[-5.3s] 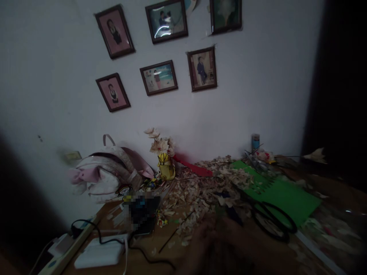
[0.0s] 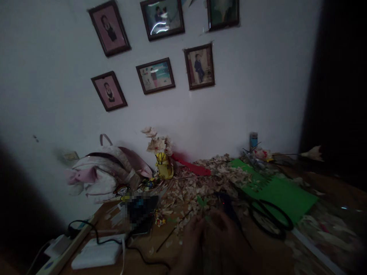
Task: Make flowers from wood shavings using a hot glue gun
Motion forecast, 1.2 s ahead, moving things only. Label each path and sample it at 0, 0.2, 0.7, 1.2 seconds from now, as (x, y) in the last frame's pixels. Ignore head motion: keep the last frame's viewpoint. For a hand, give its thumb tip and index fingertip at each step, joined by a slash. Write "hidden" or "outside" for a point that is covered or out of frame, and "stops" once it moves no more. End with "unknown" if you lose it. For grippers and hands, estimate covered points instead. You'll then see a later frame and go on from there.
left hand: (206, 220)/(206, 224) (209, 223)/(207, 224) (211, 225)/(209, 226) (213, 226)/(212, 228)
right hand: (211, 223)/(210, 215) (211, 221)/(210, 220) (214, 223)/(210, 220) (219, 214)/(217, 213)

